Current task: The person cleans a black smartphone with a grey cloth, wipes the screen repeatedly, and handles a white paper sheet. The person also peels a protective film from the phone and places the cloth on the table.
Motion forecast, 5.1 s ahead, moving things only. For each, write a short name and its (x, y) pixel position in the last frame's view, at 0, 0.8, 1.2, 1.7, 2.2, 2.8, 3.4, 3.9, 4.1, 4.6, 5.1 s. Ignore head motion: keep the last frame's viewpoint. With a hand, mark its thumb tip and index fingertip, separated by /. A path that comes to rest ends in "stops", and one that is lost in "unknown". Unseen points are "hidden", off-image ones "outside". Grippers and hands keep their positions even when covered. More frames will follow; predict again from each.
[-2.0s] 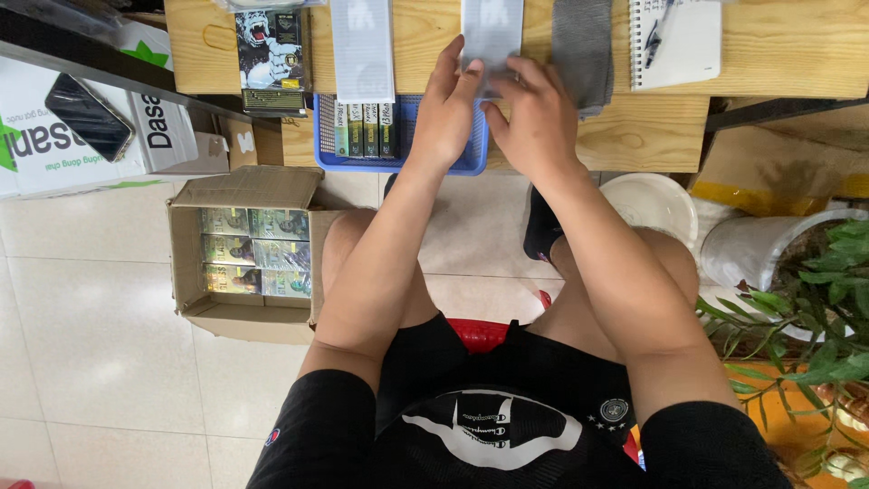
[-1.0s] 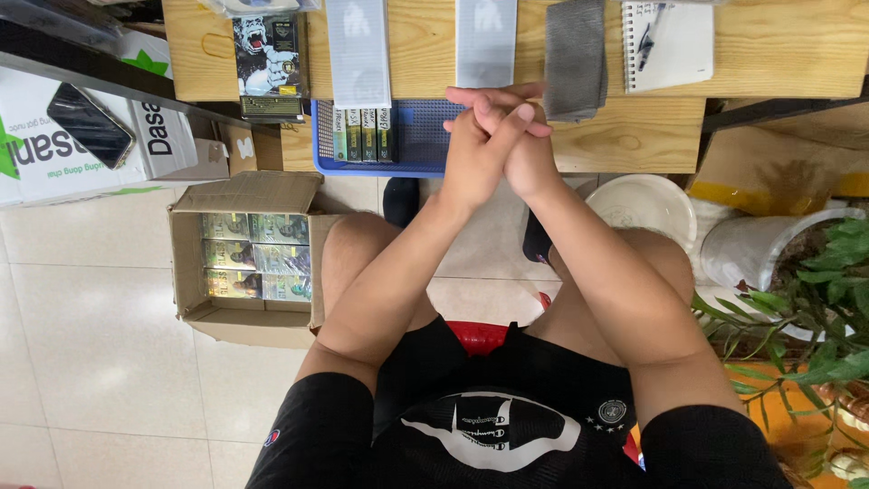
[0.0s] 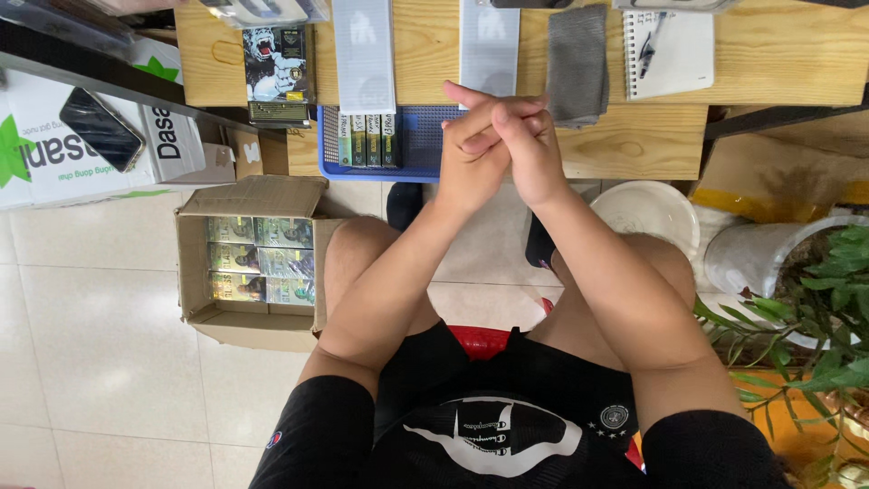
white paper sleeve: (364, 57) (364, 43) (395, 65) (495, 135) (481, 199) (490, 208) (482, 212) (511, 257) (528, 261) (534, 261) (540, 278)
black glass screen protector with gorilla print: hidden hidden hidden hidden hidden hidden (485, 178) (518, 220) (533, 232) (548, 215) (643, 157)
left hand: (525, 117)/(533, 111) (392, 93)/(337, 47) (388, 93)/(385, 86) (483, 162)/(488, 140) (430, 170)/(525, 171) (443, 180)/(538, 206) (433, 191)/(536, 202) (470, 197)/(551, 227) (492, 221)/(568, 226) (501, 215)/(574, 221) (514, 238)/(582, 246)
right hand: (488, 114)/(455, 137) (517, 102)/(511, 96) (501, 119)/(497, 112) (499, 180)/(491, 179) (477, 240)/(479, 248) (493, 251)/(496, 245) (482, 260)/(485, 257) (599, 177)/(564, 153) (585, 167)/(567, 161) (629, 146)/(563, 107) (769, 88)/(684, 71)

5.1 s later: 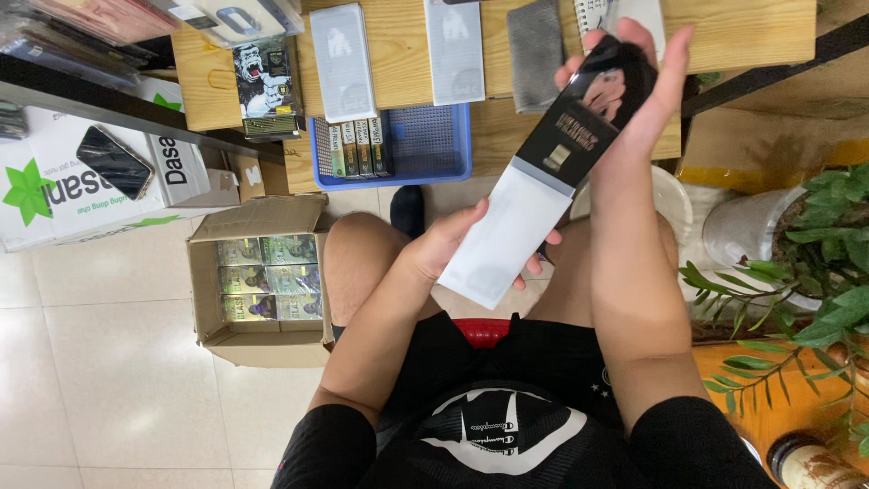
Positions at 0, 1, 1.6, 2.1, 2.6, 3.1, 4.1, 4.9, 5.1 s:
white paper sleeve: (505, 234) (487, 233) (471, 189) (453, 178) (405, 158) (411, 163) (447, 182) (415, 170) (401, 159)
black glass screen protector with gorilla print: (588, 114) (513, 169) (472, 185) (456, 173) (406, 154) (418, 159) (457, 176) (421, 166) (403, 151)
left hand: (481, 203)/(551, 209) (472, 178)/(537, 168) (434, 156)/(503, 142) (420, 147)/(487, 148) (358, 129)/(438, 116) (366, 134)/(444, 126) (436, 153)/(462, 131) (380, 141)/(437, 135) (359, 130)/(424, 104)
right hand: (684, 33)/(609, 30) (561, 78)/(514, 100) (536, 116)/(487, 97) (483, 180)/(470, 112) (431, 247)/(404, 195) (435, 259)/(399, 210) (452, 203)/(432, 132) (423, 252)/(394, 187) (412, 267)/(383, 211)

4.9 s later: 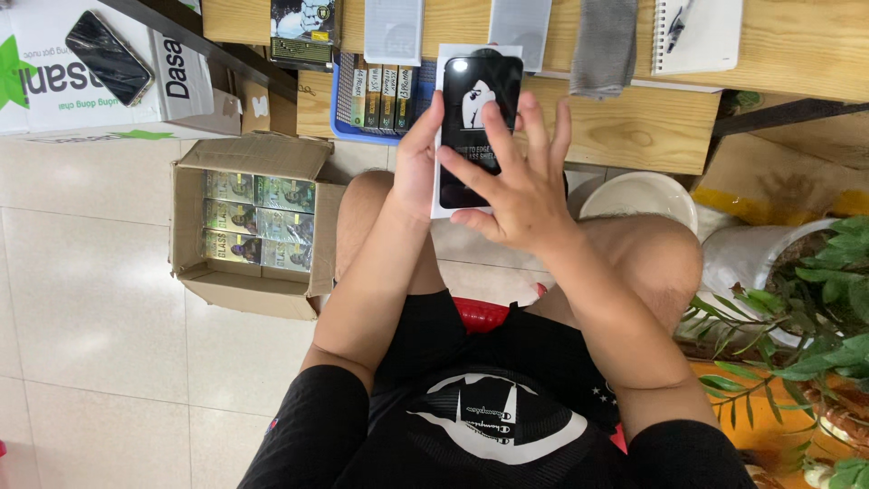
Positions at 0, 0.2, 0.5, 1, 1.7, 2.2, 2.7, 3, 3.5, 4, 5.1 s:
white paper sleeve: (470, 133) (456, 118) (437, 111) (461, 121) (497, 150) (493, 145) (488, 143) (473, 131) (446, 113) stops
black glass screen protector with gorilla print: (478, 130) (460, 110) (442, 103) (463, 116) (508, 149) (500, 143) (495, 142) (474, 126) (449, 104) (438, 99) (444, 104)
left hand: (440, 94)/(503, 99) (419, 76)/(494, 62) (393, 70)/(482, 65) (416, 83)/(499, 79) (488, 116)/(524, 104) (462, 102)/(534, 107) (470, 97)/(513, 118) (451, 84)/(493, 91) (417, 77)/(474, 68) (394, 68)/(456, 38) (395, 68)/(445, 43)
right hand: (459, 224)/(441, 147) (443, 237)/(423, 172) (454, 246)/(425, 187) (462, 235)/(433, 179) (509, 178)/(505, 97) (547, 149)/(554, 71) (548, 169)/(539, 84) (521, 205)/(495, 131) (508, 241)/(473, 180) (502, 224)/(475, 166) (502, 227)/(480, 167)

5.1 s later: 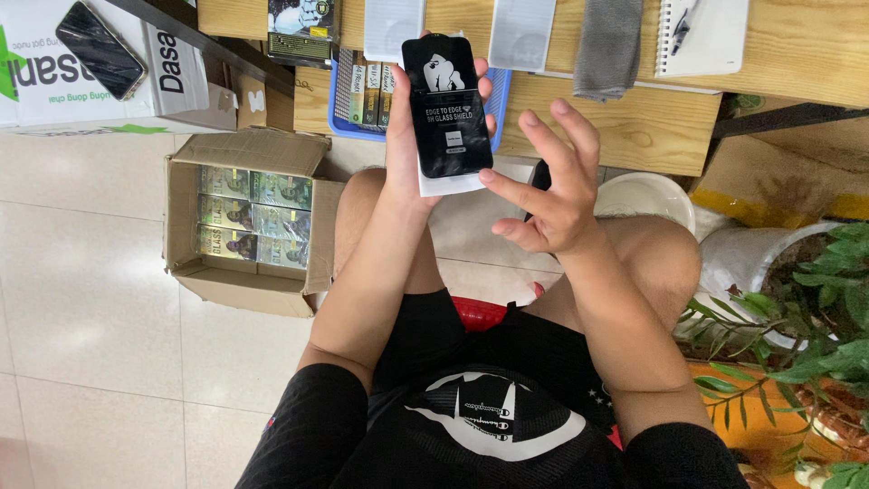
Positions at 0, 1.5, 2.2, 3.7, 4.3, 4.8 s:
white paper sleeve: (447, 117) (520, 154) (475, 136) (495, 133) (541, 108) (510, 131)
black glass screen protector with gorilla print: (447, 106) (529, 154) (590, 140) (542, 140) (544, 117) (511, 137)
left hand: (398, 69)/(448, 45) (546, 189)/(525, 77) (495, 120)/(491, 82) (494, 120)/(509, 74) (536, 142)/(545, 97) (481, 114)/(542, 109)
right hand: (506, 234)/(483, 172) (580, 148)/(550, 89) (663, 103)/(579, 68) (589, 113)/(555, 73) (538, 121)/(567, 69) (630, 64)/(647, 54)

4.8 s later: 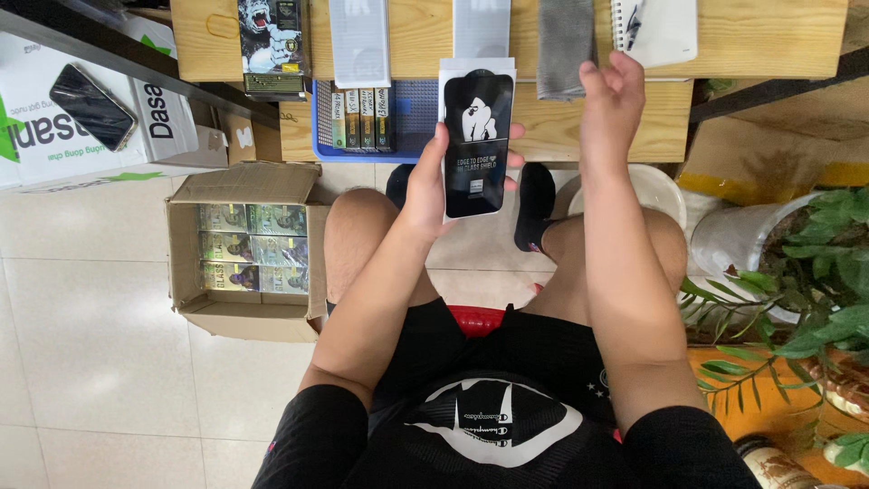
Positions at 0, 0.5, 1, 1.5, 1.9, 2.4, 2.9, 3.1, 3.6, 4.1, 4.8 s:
white paper sleeve: (475, 139) (464, 147) (467, 148) (463, 138) (483, 144) (472, 146) (475, 145) (474, 146) (471, 147) (466, 140) (411, 106)
black glass screen protector with gorilla print: (477, 144) (465, 156) (468, 155) (464, 145) (483, 151) (479, 158) (476, 158) (482, 163) (472, 163) (468, 159) (425, 129)
grey cloth: (566, 45) (554, 65) (499, 165) (521, 140) (530, 118) (481, 132) (476, 146) (495, 131) (488, 137) (466, 157) (436, 197)
left hand: (444, 126)/(505, 115) (418, 134)/(498, 129) (425, 134)/(500, 128) (424, 127)/(493, 113) (454, 132)/(509, 128) (461, 133)/(498, 121) (442, 124)/(484, 123) (459, 138)/(506, 157) (446, 135)/(497, 135) (443, 133)/(476, 121) (383, 104)/(457, 103)
right hand: (587, 63)/(604, 51) (570, 74)/(579, 62) (610, 130)/(565, 78) (538, 123)/(521, 102) (520, 123)/(533, 126) (501, 139)/(488, 110) (491, 154)/(466, 138) (521, 140)/(494, 114) (510, 152)/(481, 124) (473, 171)/(444, 144) (441, 222)/(409, 205)

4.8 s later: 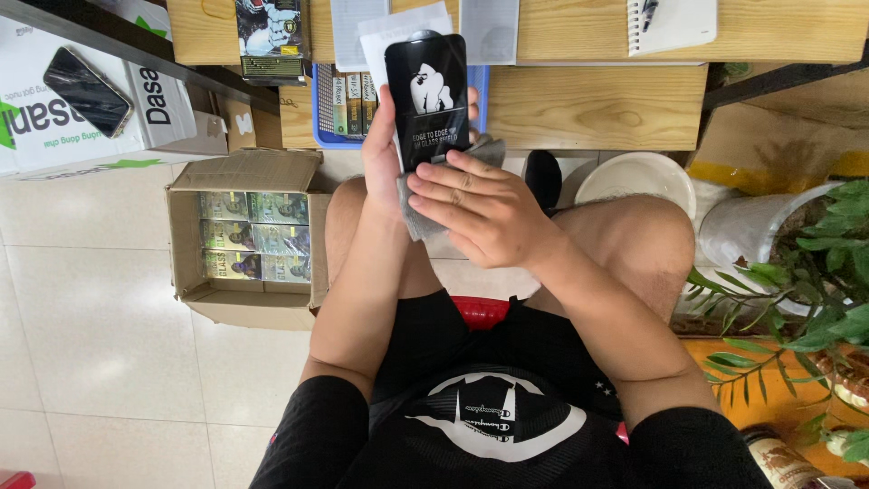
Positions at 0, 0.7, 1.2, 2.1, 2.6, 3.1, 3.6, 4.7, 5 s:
white paper sleeve: (415, 90) (474, 125) (437, 102) (385, 86) (468, 114) (406, 86) (375, 84) (462, 107) (388, 84)
black glass screen protector with gorilla print: (430, 114) (482, 152) (449, 142) (406, 110) (478, 155) (435, 122) (398, 109) (481, 144) (420, 108)
grey cloth: (443, 187) (489, 110) (454, 151) (437, 216) (485, 106) (443, 168) (435, 224) (522, 136) (475, 166)
left hand: (386, 88)/(464, 87) (463, 123)/(495, 102) (412, 106)/(460, 103) (356, 77)/(421, 43) (459, 117)/(491, 93) (389, 89)/(462, 73) (343, 78)/(408, 39) (445, 118)/(476, 91) (373, 88)/(433, 61)
right hand: (446, 212)/(413, 195) (497, 129)/(487, 98) (450, 173)/(421, 158) (449, 225)/(423, 209) (500, 126)/(490, 101) (438, 195)/(414, 171) (449, 227)/(425, 215) (519, 114)/(546, 121) (472, 149)/(492, 148)

